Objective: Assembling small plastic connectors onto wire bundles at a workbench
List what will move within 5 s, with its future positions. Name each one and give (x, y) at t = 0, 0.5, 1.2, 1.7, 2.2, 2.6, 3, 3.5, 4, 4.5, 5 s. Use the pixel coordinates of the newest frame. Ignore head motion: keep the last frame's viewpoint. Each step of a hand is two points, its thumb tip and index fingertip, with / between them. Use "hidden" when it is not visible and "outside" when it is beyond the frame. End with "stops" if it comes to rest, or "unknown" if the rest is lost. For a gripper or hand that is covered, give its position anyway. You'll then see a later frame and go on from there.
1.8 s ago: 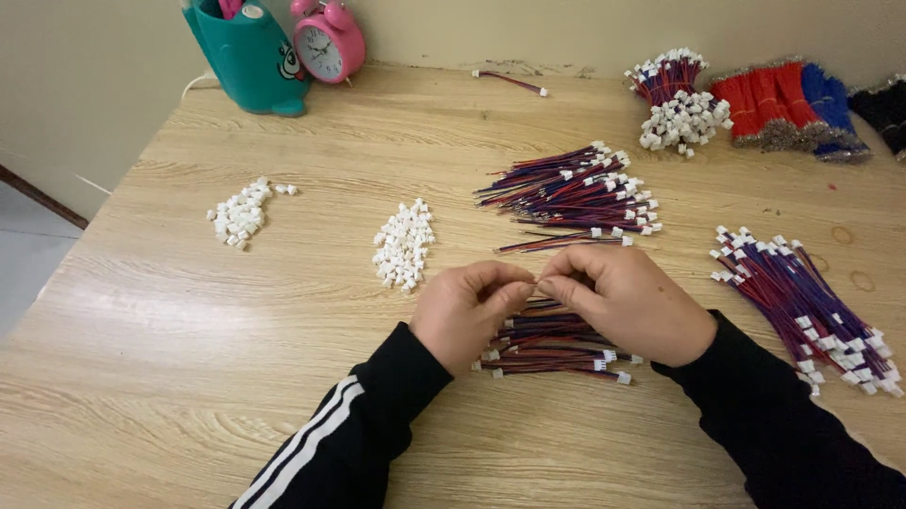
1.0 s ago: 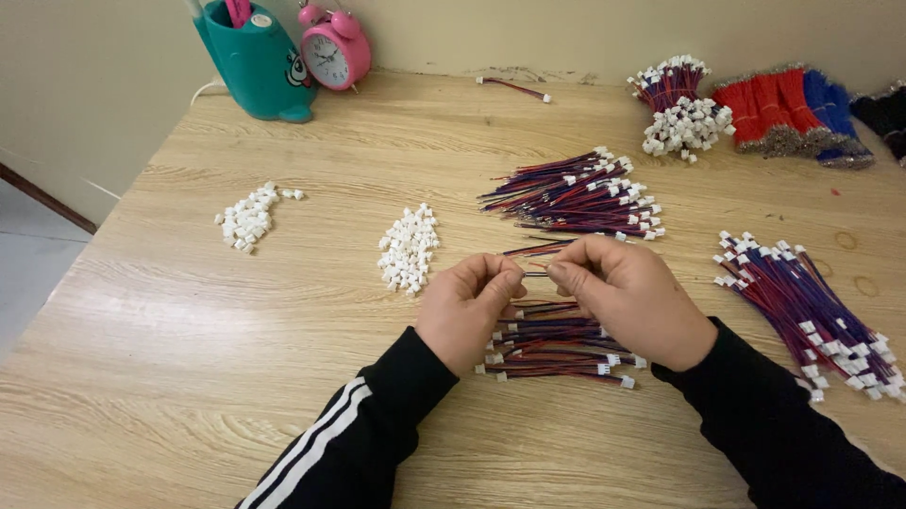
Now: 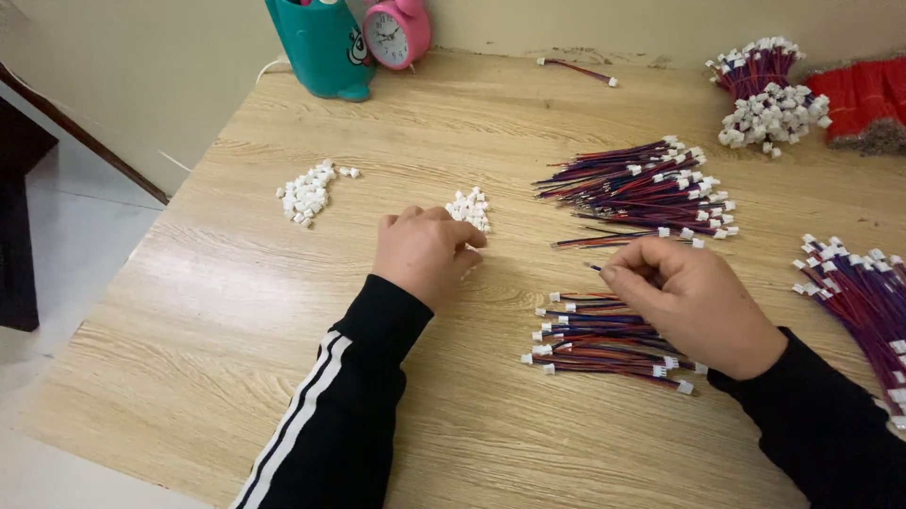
left hand: (476, 254)/(478, 245) (493, 244)/(486, 248) (554, 256)/(552, 249) (568, 264)/(574, 260) (574, 266)/(581, 265) stops

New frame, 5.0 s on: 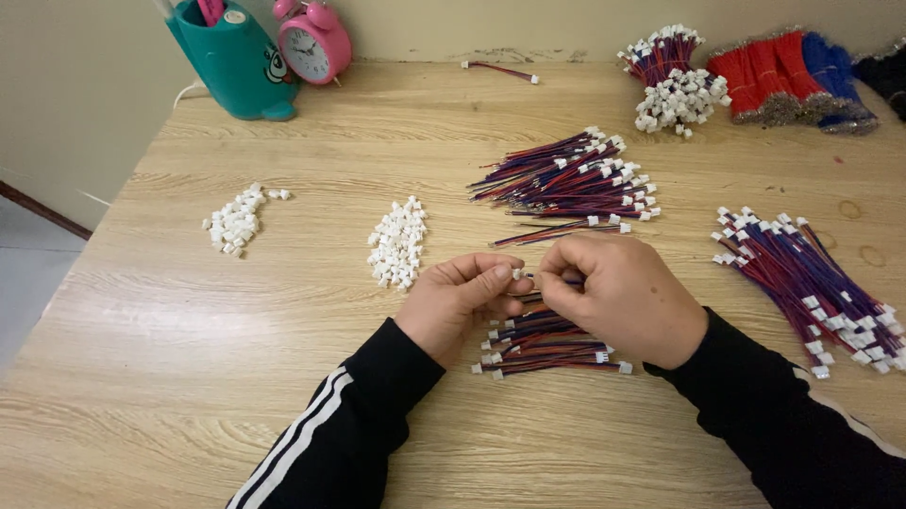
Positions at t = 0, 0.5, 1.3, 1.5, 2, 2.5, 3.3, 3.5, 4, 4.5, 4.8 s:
red, blue and black wire set: (544, 232) (544, 232) (544, 232) (544, 232) (544, 232) (544, 232) (544, 232) (545, 231) (561, 221) (499, 268) (501, 272)
left hand: (510, 268)/(520, 265) (516, 273)/(522, 268) (507, 256)/(511, 254) (503, 257)/(507, 250) (506, 264)/(508, 252) (513, 263)/(510, 248) (520, 286)/(530, 269) (515, 282)/(524, 264) (503, 271)/(510, 248) (528, 265)/(524, 230) (523, 267)/(527, 262)
right hand: (538, 275)/(547, 283) (535, 279)/(548, 287) (531, 272)/(520, 272) (535, 276)/(528, 278) (538, 267)/(548, 275) (532, 263)/(536, 275) (598, 232)/(593, 215) (589, 231)/(591, 220) (604, 215)/(607, 207) (556, 266)/(537, 256) (563, 267)/(544, 262)

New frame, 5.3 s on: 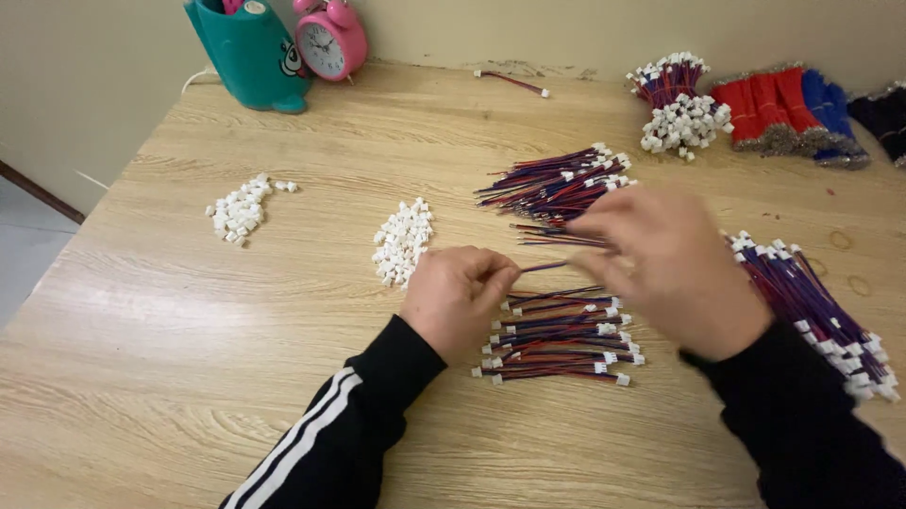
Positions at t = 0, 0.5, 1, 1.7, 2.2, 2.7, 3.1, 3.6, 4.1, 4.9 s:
red, blue and black wire set: (538, 267) (534, 267) (538, 266) (531, 284) (535, 286) stops
left hand: (512, 272)/(511, 281) (518, 270)/(518, 267) (511, 262)/(518, 267) (506, 278)/(510, 273) (431, 210)/(429, 210) (463, 239)/(458, 233) (504, 264)/(510, 264) (508, 272)/(517, 271) (514, 278)/(515, 276) (514, 279)/(520, 281)
right hand: (567, 263)/(572, 228) (552, 263)/(544, 274) (553, 262)/(544, 252) (536, 284)/(537, 292) (540, 286)/(539, 292) (541, 288)/(540, 296) (545, 284)/(541, 290) (543, 285)/(545, 291) stops

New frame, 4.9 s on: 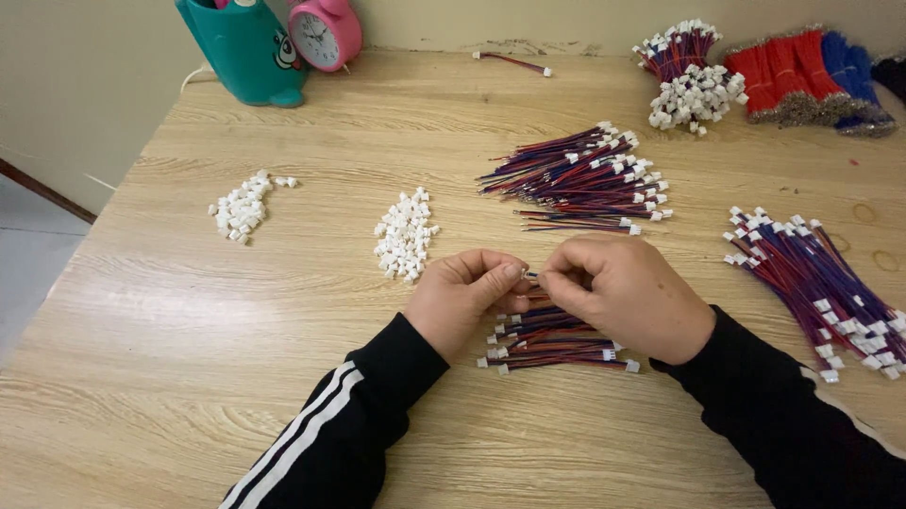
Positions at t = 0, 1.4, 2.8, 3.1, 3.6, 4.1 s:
red, blue and black wire set: (542, 276) (536, 268) (543, 308) hidden hidden hidden
red, blue and black wire set: (578, 228) (578, 228) (578, 228) (578, 228) (582, 232) (550, 278)
pile of wires with connectors on both ends: (553, 335) (553, 335) (556, 350) (568, 350) stops
left hand: (517, 268)/(524, 270) (508, 258)/(508, 244) (468, 228)/(458, 213) (473, 261)/(474, 248) (530, 278)/(543, 253) (572, 283)/(565, 228)
right hand: (542, 275)/(547, 287) (540, 268)/(548, 278) (540, 317)/(536, 308) (639, 241)/(635, 224) (631, 248)/(637, 236) (589, 277)/(606, 285)

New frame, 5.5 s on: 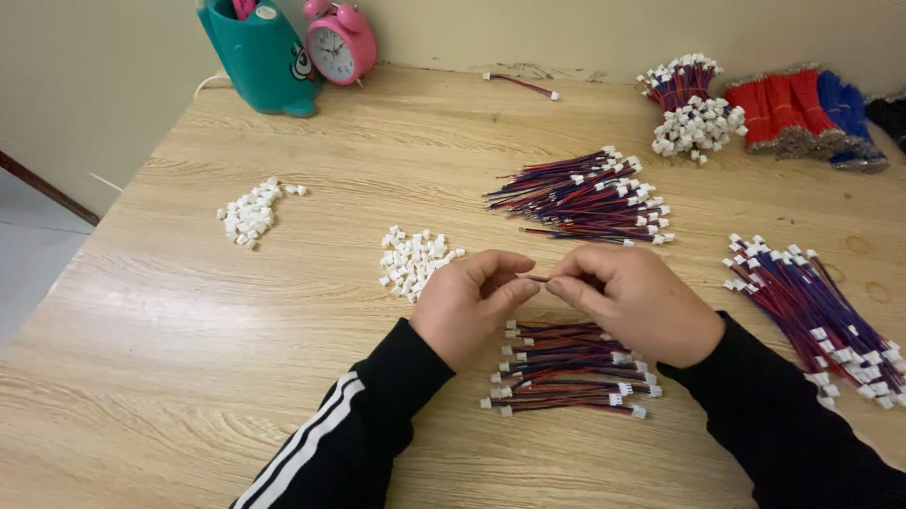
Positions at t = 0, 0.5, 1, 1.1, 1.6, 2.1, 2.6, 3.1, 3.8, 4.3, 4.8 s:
red, blue and black wire set: (538, 279) (548, 272) (545, 275) (547, 272) (548, 287) stops
small white plastic connector: hidden hidden hidden hidden hidden hidden (513, 271) (525, 280) (530, 284) stops
left hand: (535, 286)/(534, 269) (531, 276)/(531, 277) (526, 274)/(528, 283) (526, 273)/(529, 285) (514, 279)/(512, 281) (397, 273)/(388, 276) (504, 254)/(521, 254) (514, 268)/(529, 273) (519, 270)/(530, 273) (527, 282)/(532, 283) (530, 286)/(534, 287)
right hand: (555, 279)/(551, 286) (564, 273)/(549, 259) (558, 280)/(557, 288) (561, 274)/(562, 284) (554, 287)/(557, 302) (552, 287)/(555, 301) (552, 293)/(551, 299) (554, 291)/(558, 295) (556, 293)/(562, 296) (558, 291)/(566, 294) (560, 286)/(554, 295)

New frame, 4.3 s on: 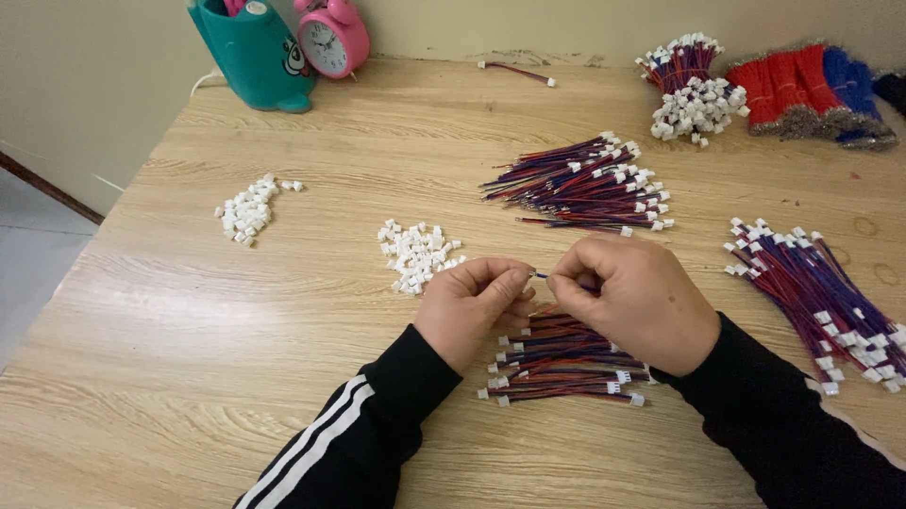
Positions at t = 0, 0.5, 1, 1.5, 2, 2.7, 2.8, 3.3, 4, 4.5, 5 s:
red, blue and black wire set: (549, 277) (545, 278) (545, 280) (544, 281) (546, 281) (540, 283) (541, 283) (540, 285) (539, 280) (537, 283) (575, 290)
left hand: (522, 273)/(528, 274) (524, 277)/(529, 277) (513, 265)/(522, 266) (514, 265)/(523, 266) (517, 266)/(523, 266) (524, 273)/(529, 272) (522, 269)/(526, 267) (511, 265)/(516, 255) stops
right hand: (551, 281)/(560, 284) (553, 276)/(547, 285) (551, 278)/(552, 288) (552, 278)/(553, 288) (548, 280)/(554, 292) (543, 283)/(544, 294) (543, 280)/(543, 284) (534, 288)/(525, 291) (544, 277)/(551, 287) (538, 277)/(549, 290) (583, 241)/(581, 237)

